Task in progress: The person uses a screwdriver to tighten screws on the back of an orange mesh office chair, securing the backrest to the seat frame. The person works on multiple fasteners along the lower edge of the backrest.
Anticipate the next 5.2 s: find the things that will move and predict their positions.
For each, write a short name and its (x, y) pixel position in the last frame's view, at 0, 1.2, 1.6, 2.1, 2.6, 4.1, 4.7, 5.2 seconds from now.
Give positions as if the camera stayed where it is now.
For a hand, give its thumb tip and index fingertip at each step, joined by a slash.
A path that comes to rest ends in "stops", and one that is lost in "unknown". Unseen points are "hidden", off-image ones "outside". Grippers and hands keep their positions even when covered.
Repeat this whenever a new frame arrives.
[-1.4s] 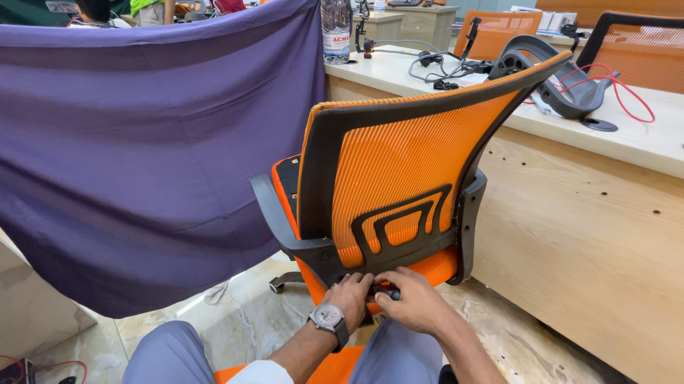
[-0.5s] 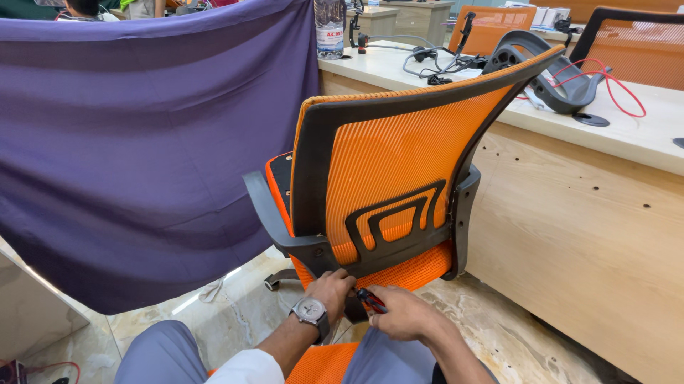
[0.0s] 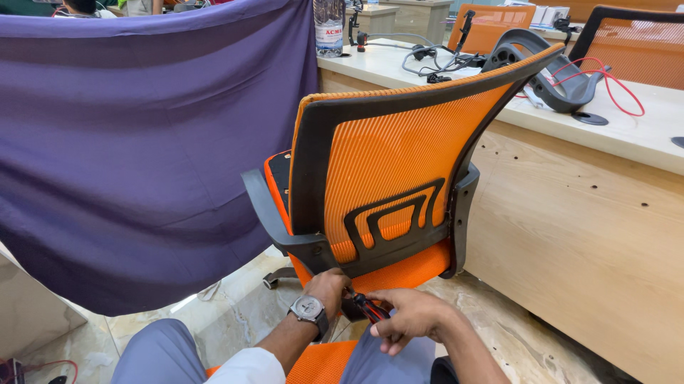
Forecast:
red and black screwdriver: (360, 300) (360, 304) (359, 304) (362, 305) (357, 310) (354, 294) (353, 285) (357, 283)
right hand: (376, 332)/(365, 300) (368, 355)/(360, 303) (369, 355)/(364, 308) (380, 327)/(368, 309) (367, 363)/(368, 317) (358, 306)/(365, 306) (360, 298)/(367, 312) (364, 289)/(367, 284)

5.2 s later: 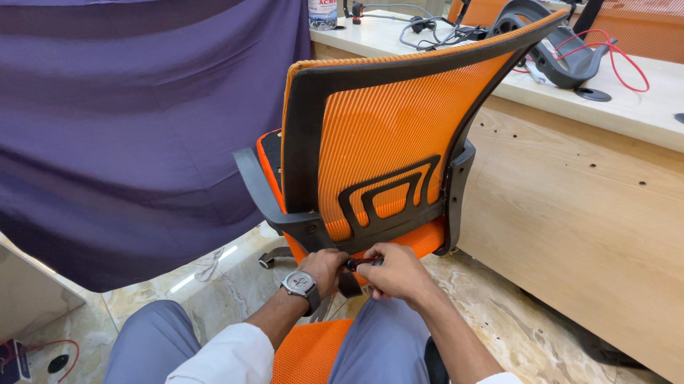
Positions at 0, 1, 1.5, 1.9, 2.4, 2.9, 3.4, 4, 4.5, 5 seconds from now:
red and black screwdriver: (355, 263) (357, 251) (359, 245) (359, 240) (356, 241) (359, 242) (358, 242) (360, 244) (350, 241) (365, 247)
left hand: (340, 270)/(349, 259) (345, 261)/(350, 252) (348, 255)/(353, 243) (355, 251)/(344, 236) (355, 251)/(360, 233) (359, 253)/(368, 235) (357, 253)/(352, 227) (358, 259)/(365, 240) (352, 253)/(347, 229) (357, 254)/(363, 237)
right hand: (363, 270)/(365, 265) (360, 254)/(365, 234) (355, 242)/(365, 221) (351, 247)/(370, 230) (359, 241)/(370, 221) (363, 239)/(376, 229) (360, 241)/(373, 231) (360, 238)/(377, 235) (352, 260)/(364, 230) (383, 256)/(382, 217)

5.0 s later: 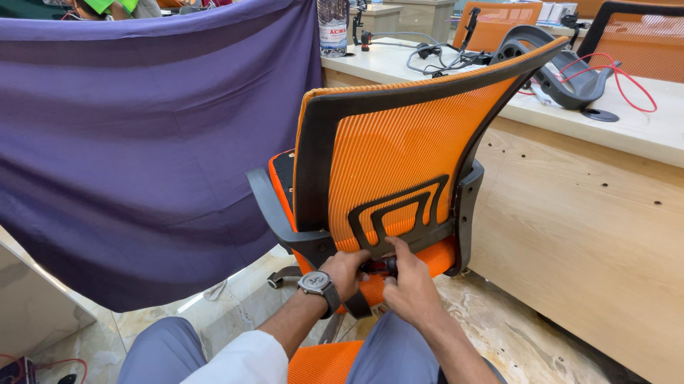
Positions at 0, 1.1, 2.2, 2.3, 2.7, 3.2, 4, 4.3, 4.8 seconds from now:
red and black screwdriver: (372, 267) (365, 260) (363, 260) (362, 260) (356, 263) (365, 262) stops
right hand: (390, 276)/(389, 236) (368, 257)/(374, 236) (366, 265)/(376, 242) (364, 261)/(380, 248) (360, 270)/(368, 241) (373, 267)/(373, 234) (372, 257)/(384, 256) (379, 270)/(379, 238) (377, 268)/(373, 240)

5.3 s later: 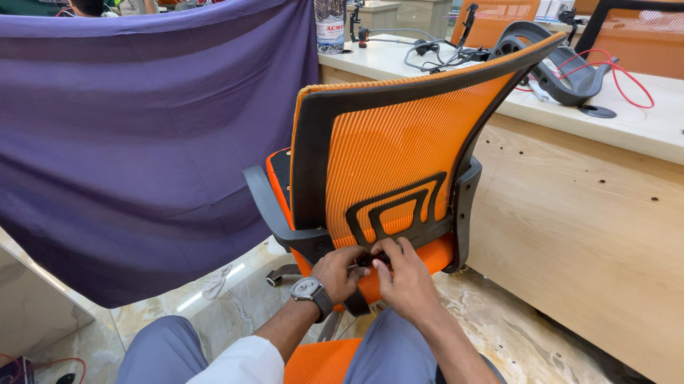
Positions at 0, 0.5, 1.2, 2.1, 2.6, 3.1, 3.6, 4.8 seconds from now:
right hand: (375, 263)/(376, 248) (378, 255)/(390, 250) (370, 267)/(370, 253) (370, 259)/(389, 260) (375, 259)/(400, 236) (357, 268)/(375, 244) (360, 272)/(365, 249) (367, 265)/(378, 238)

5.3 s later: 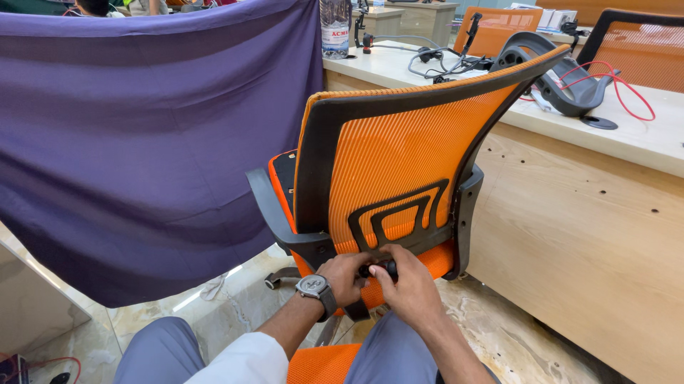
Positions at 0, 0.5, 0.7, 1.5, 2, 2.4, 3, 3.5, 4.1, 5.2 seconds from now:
red and black screwdriver: (368, 271) (367, 269) (366, 267) (365, 270) (364, 272) (364, 269) (366, 269) (367, 271) (369, 272) (357, 255)
left hand: (367, 283)/(374, 259) (368, 282)/(367, 263) (367, 279)/(365, 261) (367, 281)/(366, 261) (366, 284)/(367, 265) (366, 284)/(362, 264) (366, 280)/(368, 264) (368, 281)/(370, 265) (367, 280)/(370, 266) (338, 258)/(344, 249)
right hand: (373, 267)/(385, 248) (373, 263)/(386, 248) (369, 271)/(378, 244) (371, 269)/(384, 251) (366, 271)/(377, 253) (369, 265)/(381, 258) (367, 273)/(377, 256) (369, 273)/(374, 258) (378, 280)/(377, 262) (368, 264)/(378, 250)

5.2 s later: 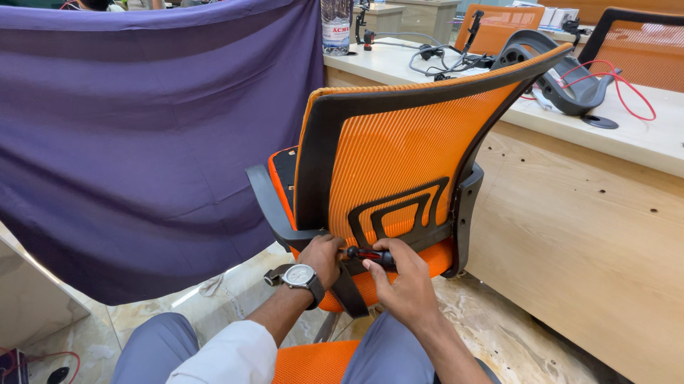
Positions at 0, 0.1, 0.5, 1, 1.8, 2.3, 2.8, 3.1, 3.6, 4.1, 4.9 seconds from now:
red and black screwdriver: (357, 253) (357, 251) (402, 253) (365, 258) (330, 260) (346, 262) (361, 265) (370, 267) (348, 287) (336, 312) (413, 267)
orange mesh office chair: (388, 194) (388, 194) (388, 194) (388, 194) (373, 185) (367, 189) (348, 184) (348, 184) (334, 193) (297, 200) (276, 220)
left hand: (337, 256)/(343, 247) (331, 261)/(341, 247) (319, 264)/(335, 241) (312, 259)/(330, 240) (311, 256)/(329, 236) (308, 241)/(271, 202) (298, 230)/(246, 204) (293, 232)/(243, 209) (270, 231)/(226, 202) (291, 260)/(256, 247) (343, 263)/(340, 266)
right hand: (367, 262)/(378, 248) (369, 260)/(380, 246) (404, 243)/(426, 236) (352, 262)/(358, 256) (313, 260)/(331, 246) (308, 243)/(316, 245) (316, 234)/(317, 230) (374, 209)/(382, 227) (356, 241)/(359, 246) (319, 261)/(322, 268) (416, 247)/(421, 247)

